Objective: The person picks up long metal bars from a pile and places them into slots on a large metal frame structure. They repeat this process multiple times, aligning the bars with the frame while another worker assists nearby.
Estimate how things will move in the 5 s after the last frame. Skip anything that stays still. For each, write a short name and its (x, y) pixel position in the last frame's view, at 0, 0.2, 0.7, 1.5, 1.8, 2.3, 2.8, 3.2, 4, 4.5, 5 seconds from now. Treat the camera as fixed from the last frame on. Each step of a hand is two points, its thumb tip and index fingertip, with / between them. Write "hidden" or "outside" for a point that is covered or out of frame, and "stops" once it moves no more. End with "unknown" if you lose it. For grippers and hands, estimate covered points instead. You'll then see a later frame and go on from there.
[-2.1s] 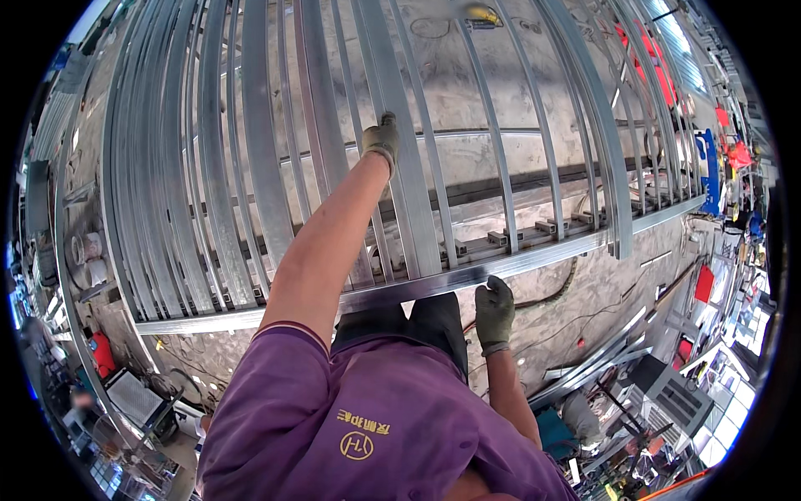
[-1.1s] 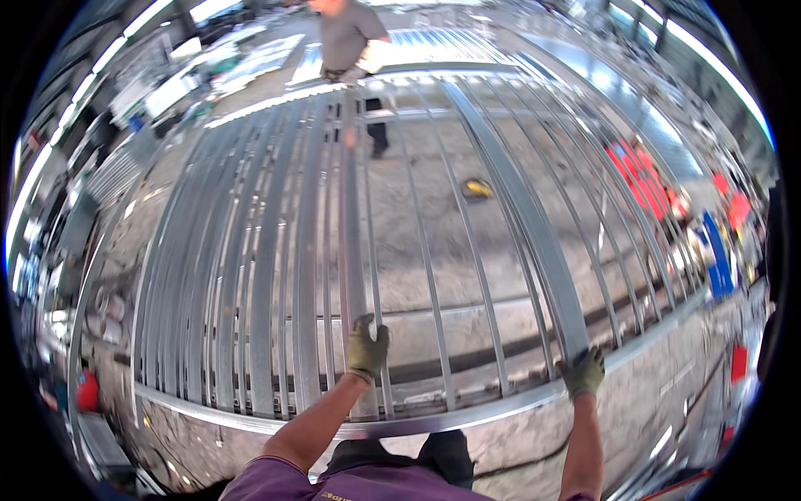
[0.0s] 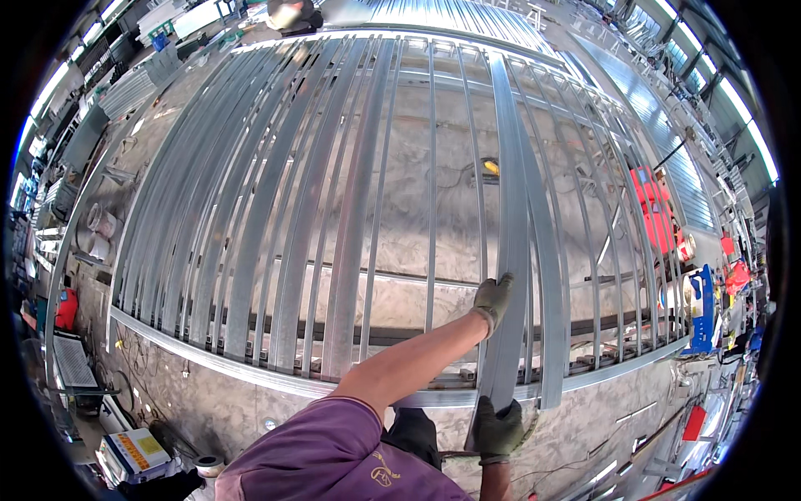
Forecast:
long galvanized metal bar: (512, 213) (477, 204) (411, 188) (406, 235) (395, 208) (420, 221) stops
long galvanized metal bar: (541, 207) (541, 207) (541, 207) (541, 207) (541, 207) (546, 217) (541, 231) (502, 214) (452, 236) (448, 242) (470, 217)
left hand: (505, 272)/(499, 282) (477, 268)/(470, 281) (411, 232)/(404, 244) (398, 248)/(391, 255) (396, 250)/(389, 257) (496, 281)/(477, 270) (537, 263)/(529, 280) (496, 258)/(489, 274) (450, 259)/(441, 274) (447, 260)/(431, 269) (515, 288)/(499, 278)
right hand: (483, 399)/(507, 401) (452, 395)/(472, 397) (399, 350)/(418, 352) (494, 417)/(497, 414) (509, 391)/(522, 385) (538, 377)/(557, 372) (520, 399)/(550, 393) (483, 394)/(491, 396) (451, 365)/(457, 366) (497, 430)/(502, 426) (531, 388)/(555, 379)

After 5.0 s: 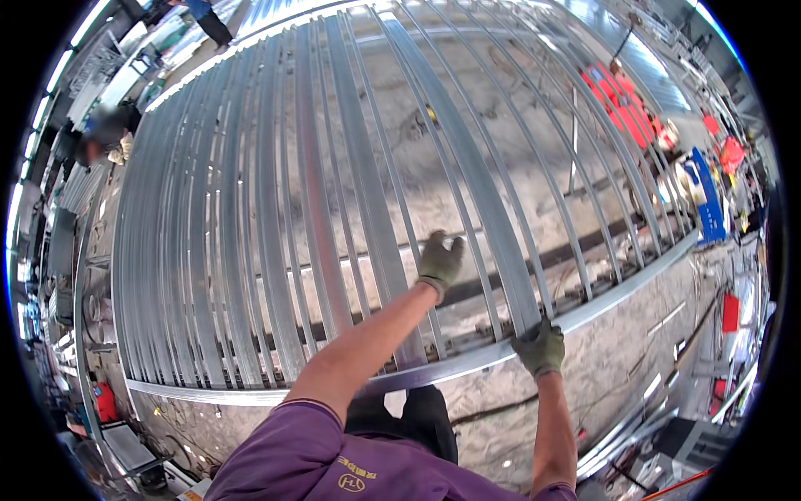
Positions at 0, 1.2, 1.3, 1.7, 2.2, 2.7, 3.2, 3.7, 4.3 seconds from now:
long galvanized metal bar: (471, 169) (409, 176) (416, 188) (415, 202) hidden hidden hidden hidden hidden
left hand: (454, 236)/(436, 230) (415, 188)/(402, 193) (411, 190)/(404, 196) (417, 204)/(406, 198) (303, 393)/(299, 387) outside outside outside (162, 455)/(166, 457)
right hand: (513, 339)/(540, 321) (447, 341)/(477, 316) (460, 355)/(487, 330) (476, 387)/(484, 374) (413, 324)/(410, 315) (279, 392)/(278, 388) (217, 459)/(215, 452) (148, 447)/(146, 442) (141, 430)/(142, 428)

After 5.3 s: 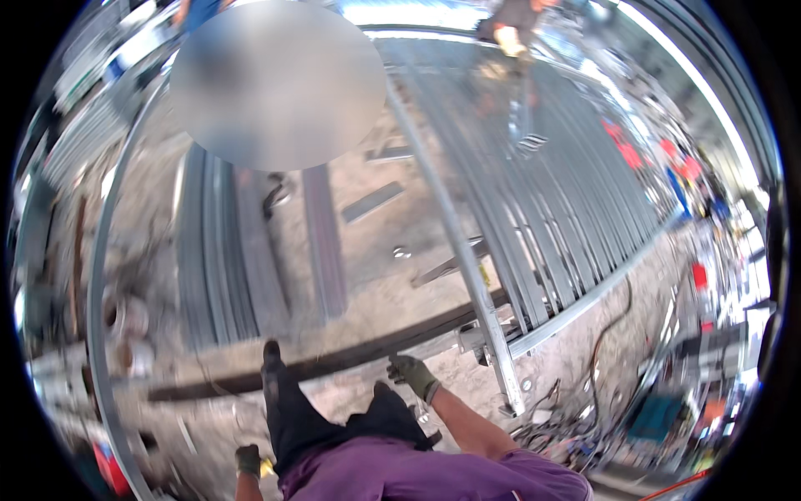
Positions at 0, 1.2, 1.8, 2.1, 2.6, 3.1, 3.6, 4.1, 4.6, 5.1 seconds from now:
bundle of long metal bars: (257, 232) (257, 232) (273, 270) (268, 266) (267, 253) (275, 273) (279, 261) (269, 245) (271, 242) (286, 278)
left hand: (258, 453)/(257, 452) (279, 309)/(270, 311) (281, 309)/(272, 318) (278, 312)/(278, 318) (314, 366)/(318, 367) (320, 380)/(307, 373) (328, 384)/(293, 376) (298, 379)/(300, 383) (306, 369)/(306, 369) (290, 296)/(302, 304)
right hand: (395, 358)/(389, 361) (292, 315)/(302, 317) (291, 315)/(293, 320) (287, 314)/(288, 316) (318, 349)/(324, 349) (325, 398)/(331, 397) (314, 396)/(320, 395) (306, 392)/(314, 394) (308, 392)/(317, 394) (326, 414)/(339, 414)

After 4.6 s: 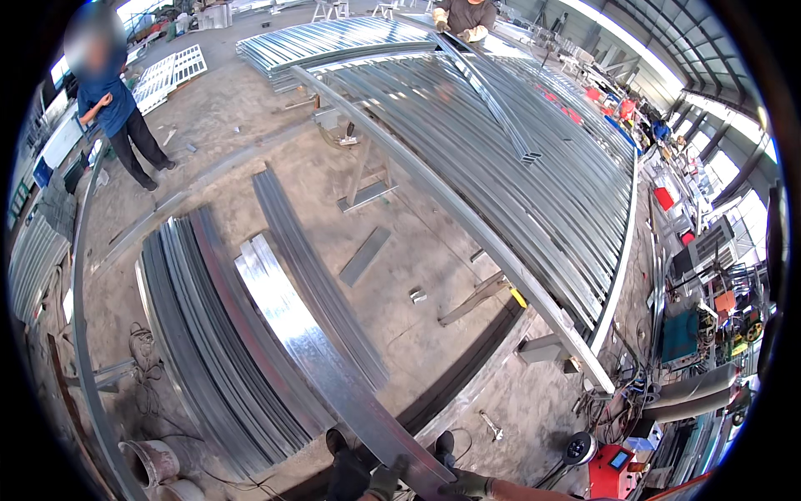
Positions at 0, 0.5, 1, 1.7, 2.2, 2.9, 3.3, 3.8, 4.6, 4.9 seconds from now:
bundle of long metal bars: (318, 361) (345, 388) (344, 412) (391, 425) (567, 449) (656, 358) (671, 314) (663, 263) (662, 215) (652, 200)
left hand: (403, 458)/(398, 457) (342, 395)/(354, 395) (316, 403)/(330, 392) (357, 417)/(376, 407) (598, 426)/(617, 427) (652, 330)/(664, 335) (672, 293)/(680, 298) (663, 246)/(669, 250) (661, 200)/(663, 200) (653, 191)/(653, 192)
right hand: (435, 482)/(435, 476) (461, 489)/(464, 481) outside outside/(557, 497) (628, 457)/(647, 431) (683, 351)/(691, 336) (686, 311)/(691, 294) (676, 261)/(679, 246) (673, 223)/(673, 211) (668, 207)/(667, 195)

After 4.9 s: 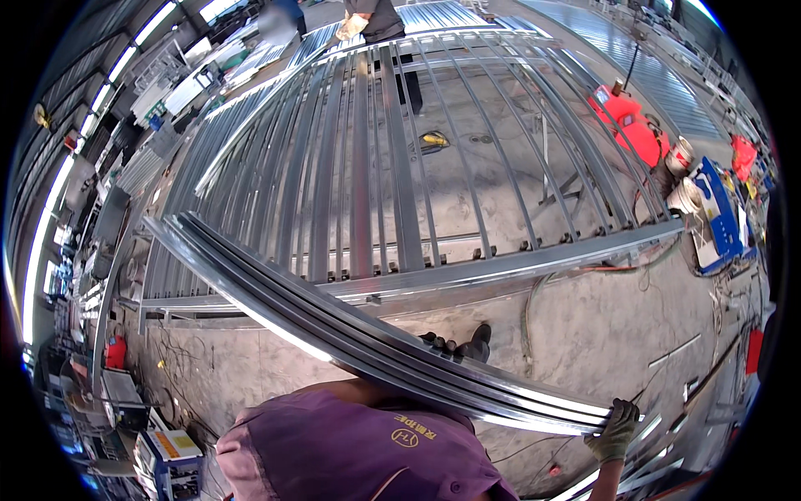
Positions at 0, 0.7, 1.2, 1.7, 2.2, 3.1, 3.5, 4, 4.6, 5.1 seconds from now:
bundle of long metal bars: (357, 344) (415, 275) (437, 267) (440, 256) (432, 254) (448, 247) stops
long galvanized metal bar: hidden hidden hidden hidden (431, 238) (516, 198) (598, 180) (601, 152) (585, 139) (598, 158)
left hand: (451, 345)/(465, 350) (416, 295)/(436, 275) (455, 272)/(456, 283) (495, 267)/(489, 299) (468, 255)/(474, 280) (583, 247)/(587, 240) (620, 203)/(623, 213) (617, 165)/(617, 171) (605, 157)/(605, 160) (604, 186)/(603, 186)
right hand: (592, 430)/(616, 402) (624, 363)/(622, 332) (603, 323)/(586, 306) (595, 332)/(588, 298) (596, 314)/(601, 289) (662, 346)/(665, 345) (664, 362)/(658, 372) (653, 258)/(655, 279) (632, 197)/(636, 217) (630, 207)/(632, 223)

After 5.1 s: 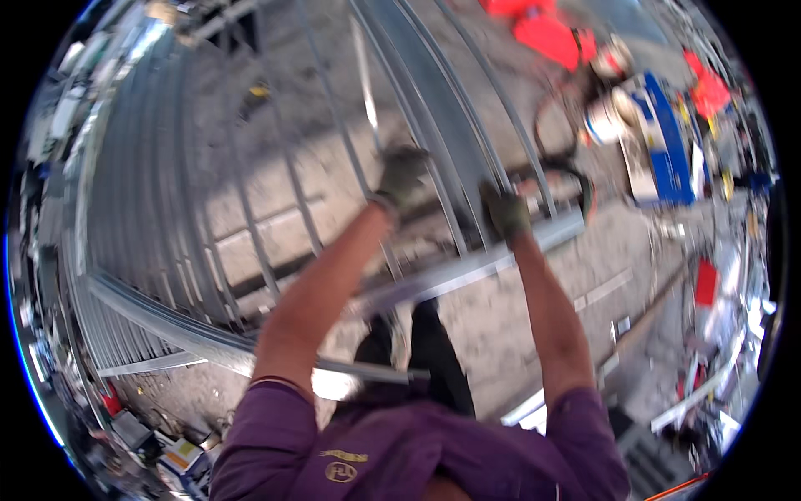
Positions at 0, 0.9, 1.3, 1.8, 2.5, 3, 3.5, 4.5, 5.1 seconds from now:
bundle of long metal bars: (206, 341) (206, 341) (191, 353) (170, 374) (144, 379) (144, 379) (144, 379) (144, 379) (185, 375)
long galvanized metal bar: (438, 94) (434, 117) (402, 53) stops
long galvanized metal bar: hidden hidden hidden hidden (243, 236) (352, 91) (348, 72) (370, 123) (358, 107)
left hand: (423, 161)/(426, 157) (274, 330)/(267, 318) (232, 352)/(221, 361) (214, 355)/(228, 347) (352, 300)/(362, 300) (381, 128)/(390, 135) (366, 101)/(373, 103) (200, 360)/(201, 353) (227, 355)/(226, 358)
right hand: (480, 185)/(492, 199) (455, 249)/(463, 235) (394, 394)/(399, 356) (395, 387)/(405, 366) (497, 400)/(512, 387) (439, 353)/(460, 340) (403, 244)/(419, 228) (427, 213)/(436, 196) (416, 288)/(424, 269)

